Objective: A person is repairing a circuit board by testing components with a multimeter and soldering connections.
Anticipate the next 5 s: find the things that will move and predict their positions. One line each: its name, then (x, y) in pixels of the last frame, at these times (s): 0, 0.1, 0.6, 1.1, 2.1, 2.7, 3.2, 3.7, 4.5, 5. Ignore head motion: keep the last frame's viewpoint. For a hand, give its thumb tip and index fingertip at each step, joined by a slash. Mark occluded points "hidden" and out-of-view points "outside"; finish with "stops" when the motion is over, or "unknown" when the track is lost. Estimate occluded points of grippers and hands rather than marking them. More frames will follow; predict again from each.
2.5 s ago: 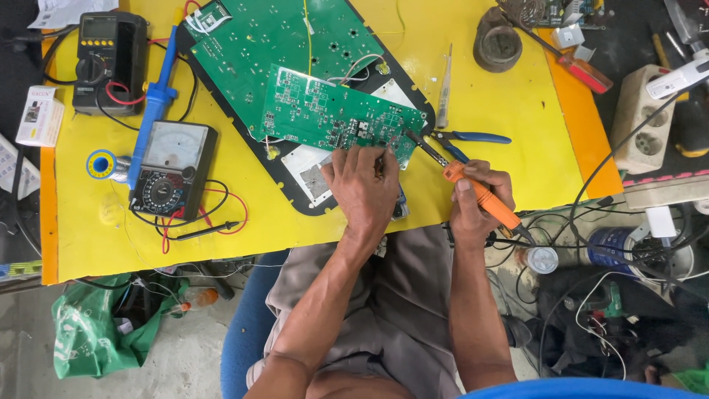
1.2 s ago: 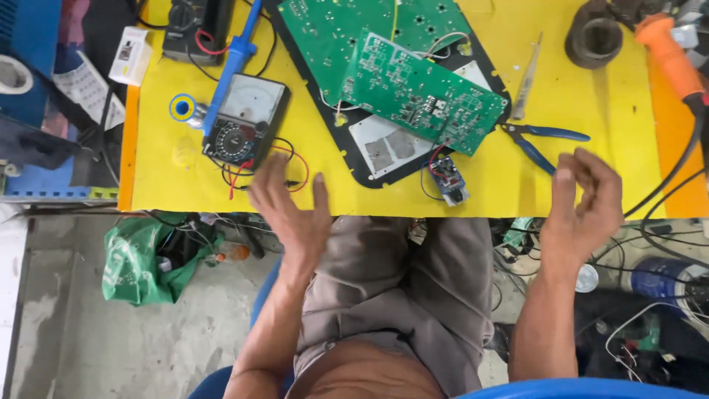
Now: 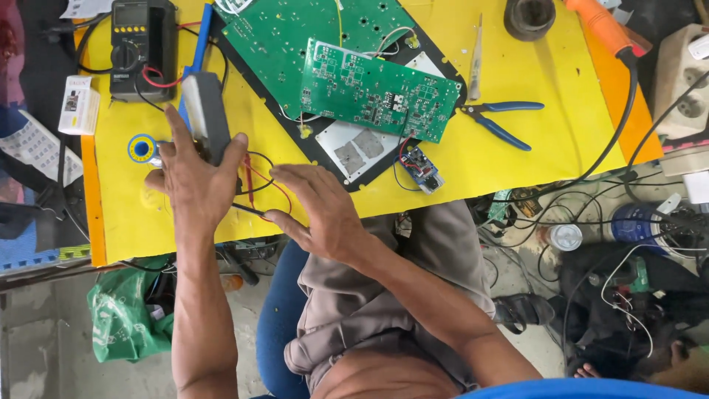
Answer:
black analog multimeter: (206, 122) (196, 122) (108, 115) (42, 108) (235, 159) stops
red test probe: (248, 177) (248, 177) (259, 193) (356, 299) (469, 197) (349, 143) (412, 124) stops
black test probe: (248, 209) (248, 209) (244, 225) (380, 303) (424, 261) (464, 172) (454, 120) (449, 116) stops
left hand: (241, 137)/(171, 112) (234, 128)/(152, 95) (15, 135)/(36, 65) outside/(14, 74) (347, 173)/(342, 135) (361, 138)/(358, 125) (422, 120)/(429, 100) stops
right hand: (266, 217)/(268, 174) (252, 219)/(273, 139) (221, 243)/(209, 218) (342, 323)/(336, 315) (404, 266)/(410, 238) (444, 170)/(453, 138) (450, 120)/(453, 104) (453, 125)/(453, 109) stops

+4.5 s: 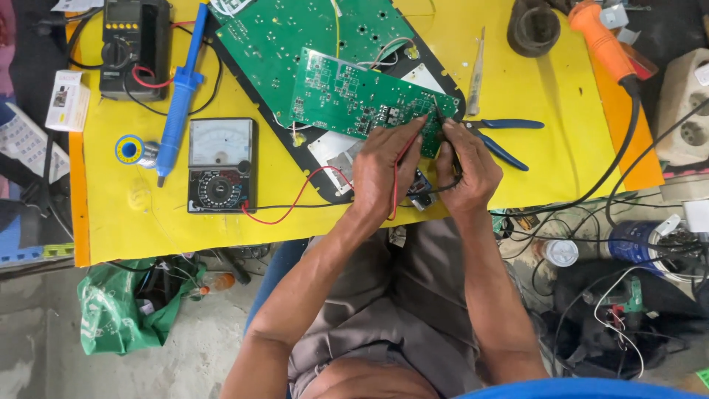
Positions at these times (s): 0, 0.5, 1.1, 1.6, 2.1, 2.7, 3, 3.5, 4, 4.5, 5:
red test probe: (408, 145) (405, 145) (405, 151) (405, 151) (405, 152) (407, 152) (400, 154) (377, 172) (362, 167) (370, 165) (379, 170)
black test probe: (445, 131) (444, 131) (447, 136) (447, 136) (446, 136) (443, 132) (447, 137) (428, 185) (405, 189) (406, 192) (417, 136)
small blue circuit module: (420, 192) (420, 192) (420, 192) (420, 192) (420, 192) (420, 192) (420, 192) (410, 181) (389, 172) (394, 175) (403, 178)
left hand: (419, 136)/(426, 119) (418, 138)/(425, 119) (415, 147)/(419, 126) (415, 145)/(419, 126) (414, 144)/(419, 125) (412, 146)/(418, 126) (408, 149)/(414, 128) (387, 168)/(388, 150) (373, 165)/(372, 146) (379, 163)/(379, 147) (381, 168)/(386, 154)
right hand: (443, 143)/(445, 126) (443, 143)/(443, 128) (443, 143)/(445, 128) (443, 145)/(444, 129) (442, 146)/(445, 129) (441, 144)/(443, 129) (445, 148)/(446, 133) (420, 176)/(420, 162) (393, 179)/(393, 167) (397, 188)/(397, 175) (410, 164)/(402, 145)

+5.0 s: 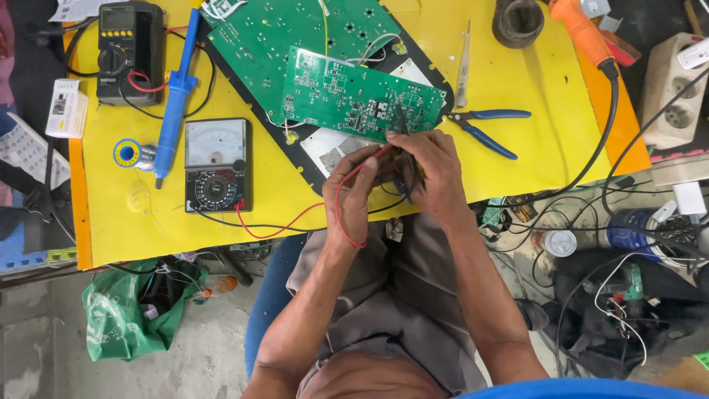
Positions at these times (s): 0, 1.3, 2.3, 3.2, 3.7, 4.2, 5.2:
red test probe: (368, 162) (365, 166) (378, 164) (376, 168) (377, 165) (346, 211) hidden
black test probe: (403, 127) (434, 137) (434, 136) (429, 136) (451, 143) (452, 189) (446, 195)
small blue circuit module: (391, 168) (405, 191) stops
left hand: (370, 160)/(375, 146) (374, 164)/(371, 146) (385, 161)/(384, 142) (382, 160)/(381, 140) (385, 162)/(384, 144) (355, 184)/(365, 169) (402, 152)/(397, 157)
right hand: (398, 155)/(389, 137) (429, 136)/(431, 116) (428, 138)/(430, 117) (427, 138)/(428, 117) (441, 140)/(445, 114) (452, 211)/(442, 186) (566, 42)/(563, 28)

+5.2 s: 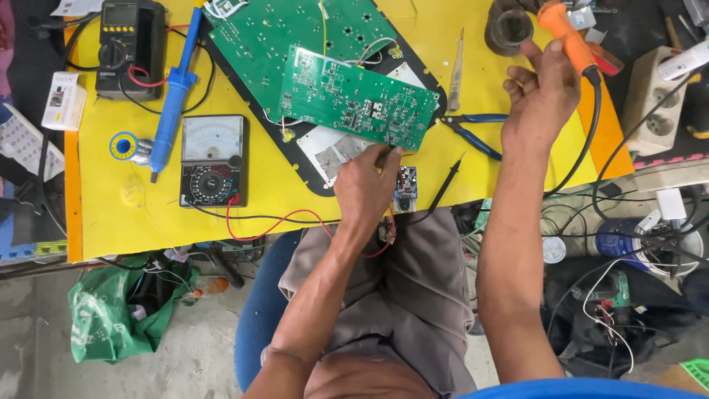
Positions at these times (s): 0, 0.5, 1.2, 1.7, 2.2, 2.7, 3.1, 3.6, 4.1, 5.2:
orange soldering iron: (566, 38) (535, 125) (471, 162) (467, 167) (462, 176) (481, 195) (452, 209) (389, 215) (294, 219) (434, 205)
blue solder wire spool: (130, 147) (130, 147) (130, 147) (130, 147) (130, 147) (130, 147) (130, 147) (119, 144) (236, 227) (245, 157)
left hand: (397, 150)/(392, 156) (389, 151)/(390, 154) (387, 154)/(391, 154) (388, 154)/(391, 155) (384, 152)/(390, 155) (348, 186)/(346, 186) (180, 185)/(139, 178) (95, 125)/(101, 124) (179, 201)/(213, 181) (395, 230)/(392, 192)
right hand: (555, 47)/(553, 35) (528, 105)/(530, 103) (459, 148)/(460, 143) (453, 155)/(456, 147) (446, 166)/(455, 156) (466, 194)/(481, 175) (431, 214)/(448, 193) (365, 217)/(368, 209) (261, 285)/(279, 207) (405, 206)/(413, 196)

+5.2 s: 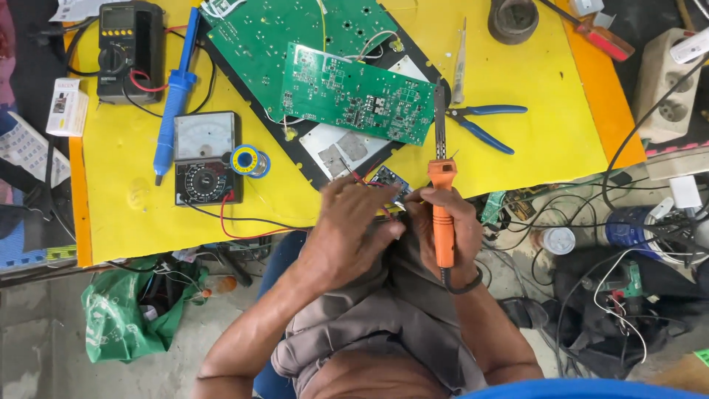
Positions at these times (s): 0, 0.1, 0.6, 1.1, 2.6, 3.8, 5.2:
orange soldering iron: (442, 202) (444, 204) (458, 195) (458, 183) (441, 197) (441, 197) (427, 189)
small blue circuit module: (390, 183) (390, 183) (390, 183) (390, 183) (390, 183) (390, 183) (403, 176)
left hand: (404, 228)/(400, 190) (397, 221)/(400, 212) (322, 187)/(327, 180) (355, 154)/(359, 148) (367, 138)/(366, 141) (370, 137)/(367, 140) (376, 170)/(369, 155)
right hand: (412, 204)/(420, 193) (417, 209)/(424, 197) (431, 201)/(442, 190) (428, 196)/(440, 171) (422, 198)/(423, 181) (425, 198)/(425, 183) (404, 195)/(419, 172)

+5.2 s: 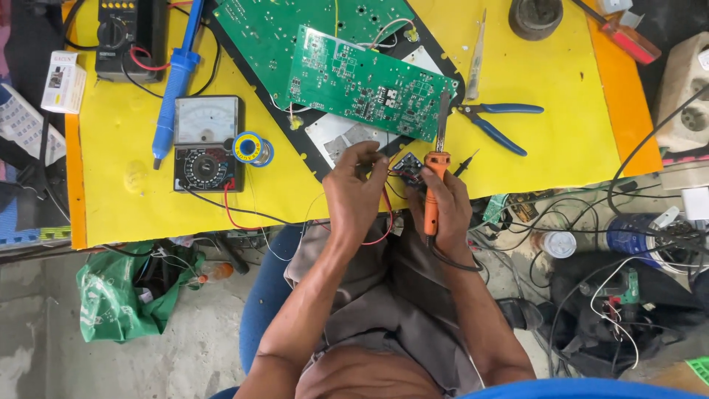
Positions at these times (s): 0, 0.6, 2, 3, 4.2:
orange soldering iron: (433, 186) (445, 189) (457, 194) (622, 59) (607, 34)
left hand: (382, 164)/(376, 148) (388, 141)/(391, 141) stops
right hand: (410, 191)/(427, 168) (412, 195)/(434, 169) (441, 192)/(443, 176) (621, 50)/(628, 33) (421, 167)/(420, 164)

